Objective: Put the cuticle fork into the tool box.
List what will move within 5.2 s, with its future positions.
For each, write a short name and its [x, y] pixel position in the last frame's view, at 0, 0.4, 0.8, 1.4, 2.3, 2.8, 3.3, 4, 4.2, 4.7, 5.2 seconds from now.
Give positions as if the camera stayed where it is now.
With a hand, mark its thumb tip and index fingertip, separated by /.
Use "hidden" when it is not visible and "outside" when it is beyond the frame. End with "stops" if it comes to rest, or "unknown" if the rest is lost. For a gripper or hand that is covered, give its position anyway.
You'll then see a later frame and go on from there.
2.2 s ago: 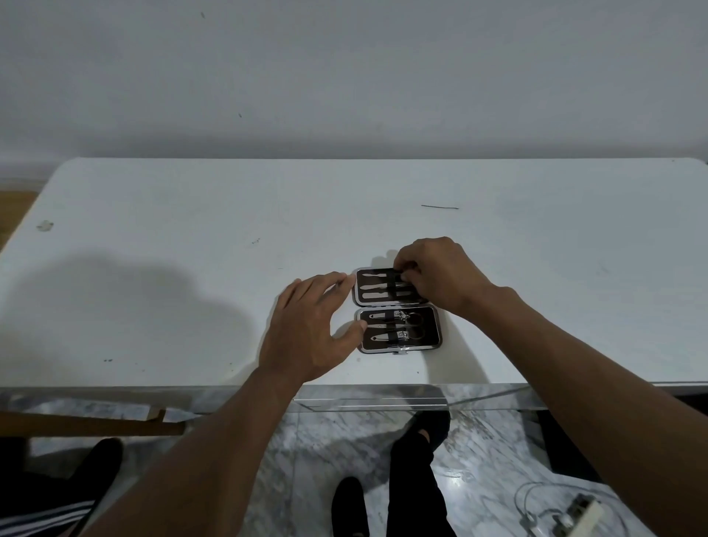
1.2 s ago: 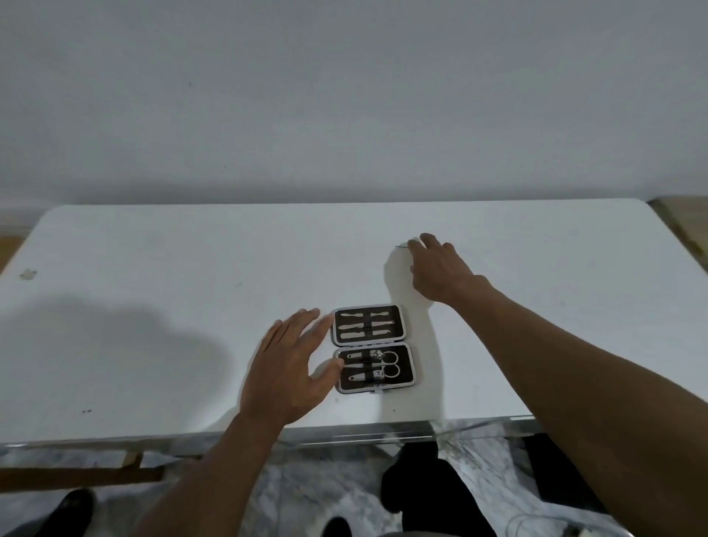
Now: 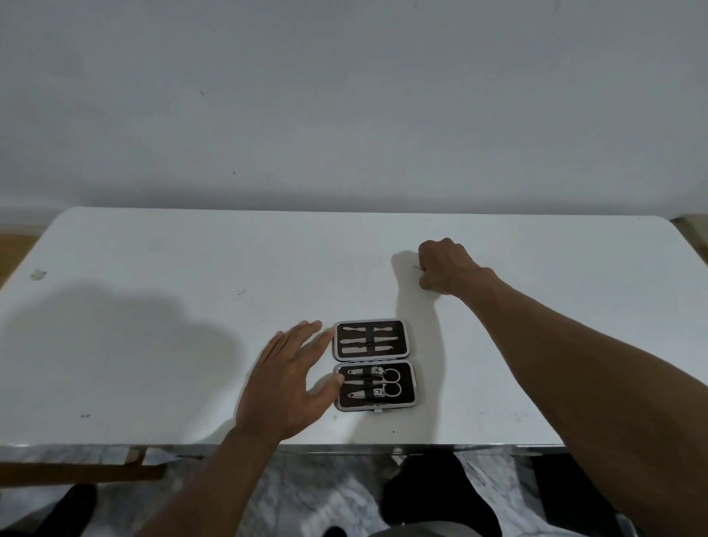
thin metal cuticle tool: [419, 268] [426, 293] [428, 312] [402, 337] [383, 337] [375, 338] [361, 338] [360, 338] [371, 340] stops
left hand: [337, 372]/[330, 328] [336, 372]/[329, 328] [335, 372]/[328, 330] [336, 370]/[327, 328] [336, 369]/[327, 328] [337, 368]/[327, 327] [336, 367]/[326, 327] [335, 366]/[328, 329] [336, 368]/[328, 331] [340, 368]/[331, 329] [341, 364]/[348, 340]
right hand: [435, 277]/[431, 268] [426, 294]/[425, 307] [440, 323]/[426, 317] [421, 330]/[409, 328] [416, 325]/[396, 327] [406, 327]/[389, 329] [394, 326]/[379, 328] [387, 327]/[377, 326] [390, 326]/[379, 322] [408, 375]/[419, 340] [419, 388]/[419, 378]

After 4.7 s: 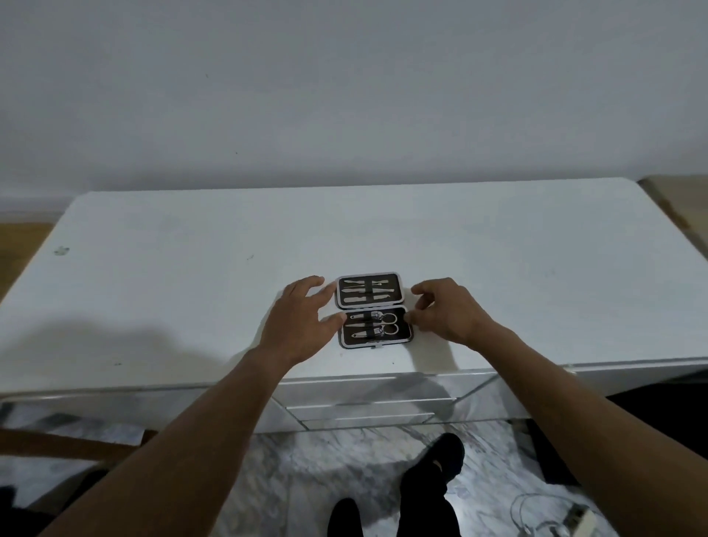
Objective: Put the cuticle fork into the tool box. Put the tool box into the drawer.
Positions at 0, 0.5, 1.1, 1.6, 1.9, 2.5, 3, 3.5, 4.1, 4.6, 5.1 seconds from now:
white drawer: [376, 391] [376, 391] [376, 391] [376, 391] [376, 391] [376, 391] [376, 391] [380, 393] [381, 407] [389, 509] outside
left hand: [344, 313]/[333, 283] [344, 309]/[349, 289] [342, 315]/[341, 282] [351, 288]/[354, 308] [349, 325]/[341, 306] [351, 328]/[345, 316] [358, 344]/[344, 308] [356, 429]/[349, 397] [352, 447]/[338, 397] outside/[323, 495] outside
right hand: [404, 315]/[413, 288] [414, 325]/[414, 318] [408, 319]/[409, 279] [405, 283]/[398, 300] [402, 321]/[402, 304] [401, 326]/[405, 319] [397, 339]/[400, 309] [406, 414]/[415, 372] [397, 413]/[408, 389] outside/[429, 484] outside

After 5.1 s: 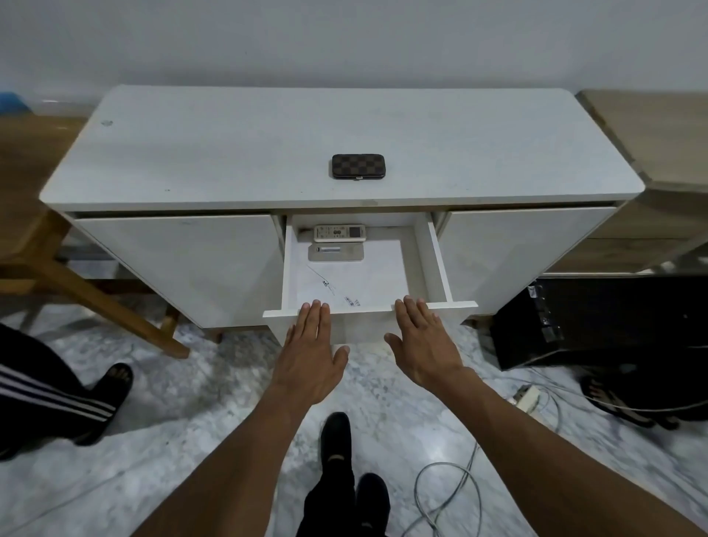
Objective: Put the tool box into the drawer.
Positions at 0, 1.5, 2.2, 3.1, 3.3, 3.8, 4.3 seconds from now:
brown checkered manicure tool box: [358, 166] [358, 166] [356, 165] [363, 252] [362, 268] stops
white drawer: [371, 323] [360, 303] stops
left hand: [346, 344]/[321, 303] [322, 167]/[314, 144] [322, 182]/[313, 170] [328, 190]/[318, 168] [328, 191]/[317, 171] [326, 192]/[316, 172] [330, 198]/[317, 176]
right hand: [389, 330]/[400, 298] [372, 169]/[371, 153] [355, 177]/[359, 159] [364, 267]/[368, 244] [364, 281]/[366, 258] [362, 286]/[359, 265] [364, 261]/[371, 241]

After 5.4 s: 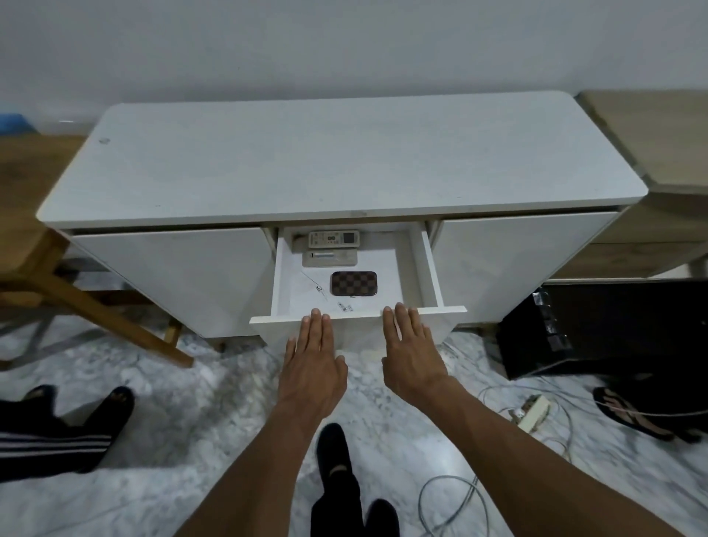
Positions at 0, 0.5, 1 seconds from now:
white drawer: [358, 328] [352, 254] [351, 238]
left hand: [340, 350]/[322, 310] [335, 266]/[322, 233] [336, 257]/[323, 223]
right hand: [386, 356]/[390, 303] [379, 274]/[384, 229] [368, 261]/[381, 217]

